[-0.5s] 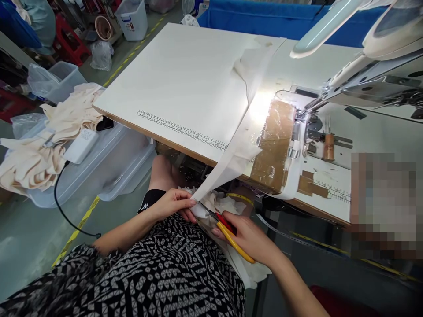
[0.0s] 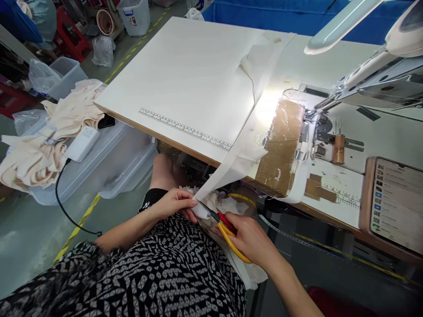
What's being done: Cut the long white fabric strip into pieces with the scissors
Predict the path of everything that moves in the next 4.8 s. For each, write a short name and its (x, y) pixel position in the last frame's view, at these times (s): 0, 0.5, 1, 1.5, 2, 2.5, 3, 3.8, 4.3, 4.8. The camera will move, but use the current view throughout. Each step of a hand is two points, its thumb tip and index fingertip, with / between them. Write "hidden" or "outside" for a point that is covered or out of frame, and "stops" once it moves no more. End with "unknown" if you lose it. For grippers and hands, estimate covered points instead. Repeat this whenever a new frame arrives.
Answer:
red and yellow scissors: (226, 227) (224, 223) (251, 246) (245, 239) (235, 233) (230, 229) (227, 226) (240, 233) hidden hidden
long white fabric strip: (238, 154) (244, 143) (222, 138) (195, 134) (196, 133) (196, 135) (196, 135) (195, 170) (201, 148) (214, 152)
left hand: (199, 201)/(197, 208) (197, 199)/(197, 200) (183, 171)/(183, 175) (207, 208)/(208, 206) (211, 199)/(206, 204) (209, 196)/(203, 202) (210, 197)/(203, 203) (214, 134)/(214, 128) (219, 98)/(217, 103) (198, 192)/(192, 196)
right hand: (213, 225)/(231, 233) (213, 221)/(231, 230) (234, 239)/(249, 249) (228, 234)/(238, 241) (219, 226)/(229, 235) (216, 226)/(232, 233) (213, 224)/(231, 231) (227, 221)/(229, 226) unknown

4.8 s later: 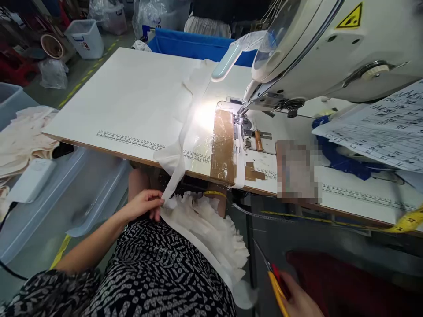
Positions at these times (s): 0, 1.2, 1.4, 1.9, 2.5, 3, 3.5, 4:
red and yellow scissors: hidden (195, 222) (195, 221) (194, 220) (197, 227) (219, 235) (214, 231) (207, 224)
long white fabric strip: (176, 160) (180, 161) (180, 161) (179, 160) (184, 151) (159, 155) (122, 172) (177, 209)
left hand: (169, 200)/(166, 205) (166, 206)/(168, 213) (166, 206)/(167, 212) (166, 207)/(167, 213) (161, 193)/(161, 181) (140, 191)/(141, 193) (181, 207)/(179, 209) (177, 200)/(177, 208)

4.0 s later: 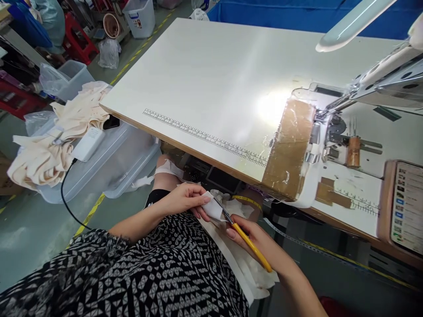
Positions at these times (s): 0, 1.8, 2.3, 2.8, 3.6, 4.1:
red and yellow scissors: (242, 234) (348, 268) (319, 269) (296, 269) (317, 129) outside
long white fabric strip: (211, 207) (252, 230) (229, 240) (203, 209) (256, 138) (225, 95)
left hand: (214, 198)/(210, 205) (199, 199)/(195, 203) (170, 172)/(175, 170) (185, 185)/(190, 181) (170, 176)/(175, 172) (200, 164)/(196, 171)
right hand: (222, 230)/(237, 236) (273, 231)/(269, 223) unknown

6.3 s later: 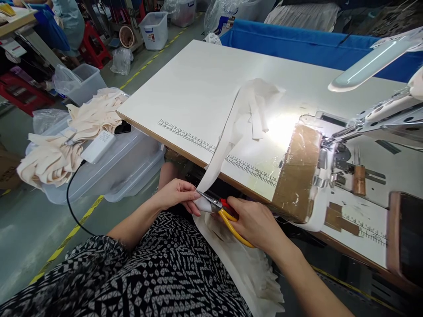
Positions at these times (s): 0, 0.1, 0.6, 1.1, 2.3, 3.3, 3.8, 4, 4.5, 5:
red and yellow scissors: (227, 214) (228, 214) (236, 236) (254, 260) (258, 261) (252, 252) (269, 265) (277, 271) (297, 287) (271, 234)
long white fabric strip: (233, 132) (232, 132) (234, 131) (201, 160) (233, 226) (234, 229) (312, 275) (274, 274) (245, 248) (238, 227)
left hand: (205, 195)/(198, 201) (205, 195)/(198, 202) (203, 184)/(203, 179) (176, 194)/(176, 191) (236, 213)/(225, 219) (237, 220)/(227, 224) (203, 191)/(201, 195) (186, 177)/(191, 176) (234, 228)/(234, 232) (238, 229)/(261, 203)
right hand: (216, 210)/(233, 216) (217, 210)/(233, 217) (223, 228)/(241, 238) (237, 248)/(255, 261) (236, 249)/(254, 260) (233, 241)/(246, 249) unknown

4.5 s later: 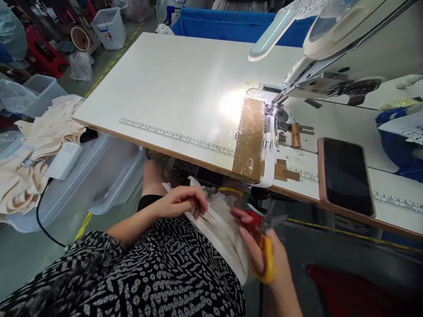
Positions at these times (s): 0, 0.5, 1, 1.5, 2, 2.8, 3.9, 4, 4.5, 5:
red and yellow scissors: (263, 236) (232, 199) (244, 204) (238, 226) (233, 221) (230, 220) (245, 223) (262, 218) (239, 115) (255, 105)
long white fabric strip: (210, 216) (205, 200) (200, 189) (202, 193) (201, 194) (203, 196) (204, 199) (203, 198) (203, 202) (204, 199)
left hand: (200, 201)/(204, 206) (206, 202)/(219, 173) (203, 188)/(200, 195) (206, 193)/(200, 196) (205, 191)/(200, 198) (205, 193)/(201, 200) (207, 194)/(202, 202) (206, 194)/(201, 201) (200, 193)/(197, 200) (206, 190)/(201, 198)
right hand: (240, 230)/(241, 225) (210, 194)/(217, 192) (224, 201)/(230, 203) (218, 221)/(233, 227) (215, 218)/(235, 222) (216, 215)/(235, 223) (225, 216)/(245, 224) (234, 204)/(257, 212) (237, 120)/(243, 118) (338, 176)/(384, 185)

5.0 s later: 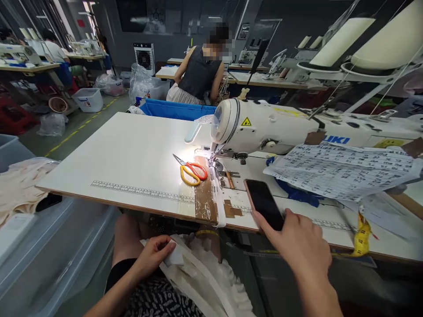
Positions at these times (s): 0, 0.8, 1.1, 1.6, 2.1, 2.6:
long white fabric strip: (175, 252) (175, 257) (181, 263) (185, 266) (187, 277) (178, 272)
smartphone in pink case: (264, 203) (261, 186) (261, 186) (264, 186) (272, 190) (272, 190)
left hand: (177, 242)/(175, 252) (173, 248)/(170, 258) (180, 251)/(176, 262) (184, 257)/(179, 268) (187, 265)/(184, 276) (174, 256)/(168, 262)
right hand: (256, 210)/(281, 210) (255, 191)/(269, 183) (255, 191)/(270, 182) (260, 194)/(276, 189) (200, 176)/(198, 175) (228, 188)/(224, 179)

